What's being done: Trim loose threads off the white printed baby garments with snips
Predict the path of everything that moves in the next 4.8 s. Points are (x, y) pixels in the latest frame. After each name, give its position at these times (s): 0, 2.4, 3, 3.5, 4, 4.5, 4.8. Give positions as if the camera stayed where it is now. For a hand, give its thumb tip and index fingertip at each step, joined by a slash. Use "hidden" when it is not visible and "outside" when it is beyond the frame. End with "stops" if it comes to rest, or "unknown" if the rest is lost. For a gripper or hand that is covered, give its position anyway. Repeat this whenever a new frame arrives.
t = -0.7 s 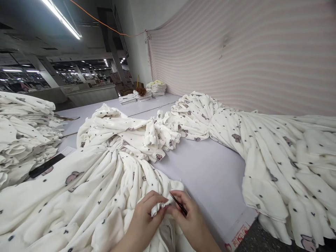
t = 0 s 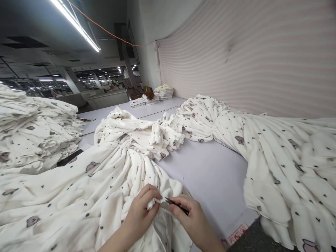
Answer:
black thread snips: (177, 206) hidden hidden (192, 178) (202, 208) (184, 194) (171, 207)
white printed baby garment: hidden (162, 171) (157, 168) (162, 179) (166, 183) (158, 195) (151, 188)
left hand: (153, 200)/(161, 200) (162, 166)/(165, 161) (157, 171)/(160, 167) (140, 187)/(146, 190) (162, 196)/(169, 196) (159, 196)/(163, 199) (159, 201)/(161, 205)
right hand: (171, 204)/(168, 202) (182, 168)/(183, 160) (182, 179)/(179, 175) (185, 173)/(183, 174) (192, 201)/(187, 194) (180, 191)/(179, 189) (165, 204)/(163, 202)

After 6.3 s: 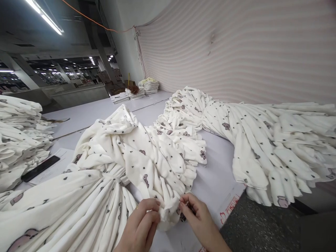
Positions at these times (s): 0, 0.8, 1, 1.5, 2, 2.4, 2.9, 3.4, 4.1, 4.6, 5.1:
black thread snips: (190, 206) (194, 222) (182, 210) (181, 207) (176, 206) (174, 208) (174, 202) (162, 197) (160, 201) (172, 201) (192, 195)
white printed baby garment: (155, 193) (140, 219) (140, 219) (140, 219) hidden hidden hidden hidden hidden hidden hidden
white printed baby garment: hidden (160, 192) (157, 194) (156, 193) (151, 185) (148, 188) (149, 186) (147, 186) (144, 186) (118, 190) (119, 200)
white printed baby garment: hidden hidden hidden hidden hidden hidden hidden hidden hidden (156, 194) (166, 193)
left hand: (154, 214)/(160, 224) (154, 199)/(153, 207) (149, 194)/(146, 202) (147, 190)/(145, 195) (155, 210)/(154, 205) (147, 211)/(158, 204) (152, 205)/(149, 209) (152, 199)/(155, 197) (147, 196)/(149, 198) (94, 174)/(101, 176) (135, 209)/(137, 208)
right hand: (181, 201)/(180, 207) (186, 211)/(183, 204) (173, 209)/(169, 198) (171, 201)/(169, 207) (162, 206)/(162, 211) (167, 210)/(163, 201) (162, 204)/(160, 198) (157, 193)/(153, 194) (150, 201)/(148, 202) (165, 207)/(164, 195) (185, 186)/(188, 197)

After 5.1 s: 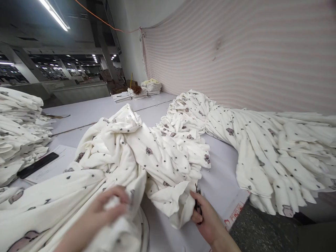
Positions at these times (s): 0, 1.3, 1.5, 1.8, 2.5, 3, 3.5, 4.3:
black thread snips: (198, 201) (184, 202) (174, 217) (180, 208) (179, 213) (182, 214) (196, 196) (216, 209)
white printed baby garment: (123, 203) (131, 197) (131, 197) (131, 197) (131, 197) (131, 197) hidden hidden
white printed baby garment: (171, 197) (163, 204) (156, 197) (156, 197) (155, 198) (156, 198) (121, 202) (132, 197)
white printed baby garment: hidden hidden hidden hidden hidden hidden (163, 169) (177, 185)
left hand: (141, 213)/(143, 213) (163, 203)/(163, 207) (165, 203)/(165, 209) (170, 211)/(171, 206) (166, 205)/(167, 212) (173, 209)/(173, 218) (101, 176)/(105, 195) (178, 213)/(185, 215)
right hand: (191, 190)/(194, 202) (178, 200)/(177, 197) (170, 213)/(167, 206) (172, 200)/(169, 210) (172, 216)/(167, 210) (171, 215)/(169, 222) (195, 194)/(192, 194) (210, 207)/(206, 199)

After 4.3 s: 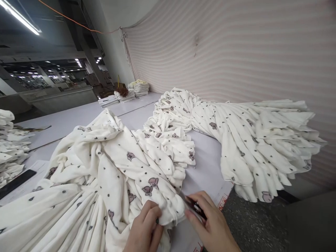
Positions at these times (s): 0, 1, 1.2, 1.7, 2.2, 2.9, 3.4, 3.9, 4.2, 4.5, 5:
black thread snips: (194, 208) (181, 224) (182, 219) (176, 214) (170, 212) (168, 214) (173, 182) (182, 175) (181, 179) (174, 199) (169, 201)
white printed baby garment: (155, 189) (151, 192) (151, 193) (148, 194) (145, 194) (146, 193) (138, 190) (130, 187) (123, 180) stops
white printed baby garment: hidden hidden hidden hidden hidden hidden (159, 176) (159, 172) (154, 176) (153, 178) (150, 179)
left hand: (155, 219)/(161, 221) (156, 225)/(160, 230) (152, 229)/(158, 232) (155, 205)/(161, 207) (155, 208)/(157, 216) (157, 211)/(158, 212) unknown
right hand: (189, 207)/(185, 199) (174, 227)/(169, 224) (174, 222)/(171, 230) (169, 206)/(167, 203) (164, 212)/(158, 210) (158, 215)/(155, 214) (178, 183)/(173, 182) (175, 170)/(176, 179) (171, 178)/(173, 182) (172, 199)/(166, 190) (166, 201)/(159, 198)

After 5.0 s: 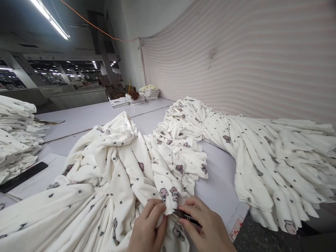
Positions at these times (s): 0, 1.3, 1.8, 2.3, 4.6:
black thread snips: (186, 217) (186, 218) (185, 217) (182, 207) (199, 189)
white printed baby garment: (167, 189) (165, 191) (163, 191) (162, 198) (159, 164)
left hand: (162, 214)/(169, 211) (164, 215)/(170, 212) (163, 215)/(170, 213) (162, 212)/(166, 214) (190, 216)/(188, 192)
right hand: (184, 216)/(176, 211) (184, 216)/(177, 210) (182, 215)/(175, 211) (179, 206)/(173, 202) (191, 186)/(190, 191)

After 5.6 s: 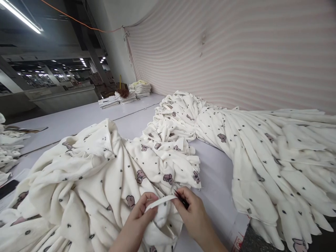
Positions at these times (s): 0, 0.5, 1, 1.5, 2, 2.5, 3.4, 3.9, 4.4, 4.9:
black thread snips: (182, 200) (178, 222) (188, 206) (178, 212) (175, 213) (180, 204) (178, 198) (179, 163) (181, 194) (176, 209)
white printed baby garment: (162, 209) (157, 205) (162, 196) (162, 194) (161, 195) (161, 199) (158, 202) hidden hidden hidden
white printed baby garment: hidden hidden hidden hidden hidden hidden hidden (155, 160) (156, 179) (154, 183)
left hand: (159, 203)/(155, 206) (155, 185)/(155, 185) (164, 213)/(166, 211) (159, 210)/(164, 210) (164, 209)/(163, 216) (164, 202)/(165, 207) (147, 195)/(150, 203) unknown
right hand: (174, 196)/(176, 199) (170, 218)/(168, 220) (176, 200)/(177, 211) (174, 216)/(168, 205) (173, 212)/(168, 203) (170, 199)/(168, 204) (170, 196)/(167, 192) (176, 164)/(174, 167) (175, 178)/(173, 192) (175, 211)/(171, 199)

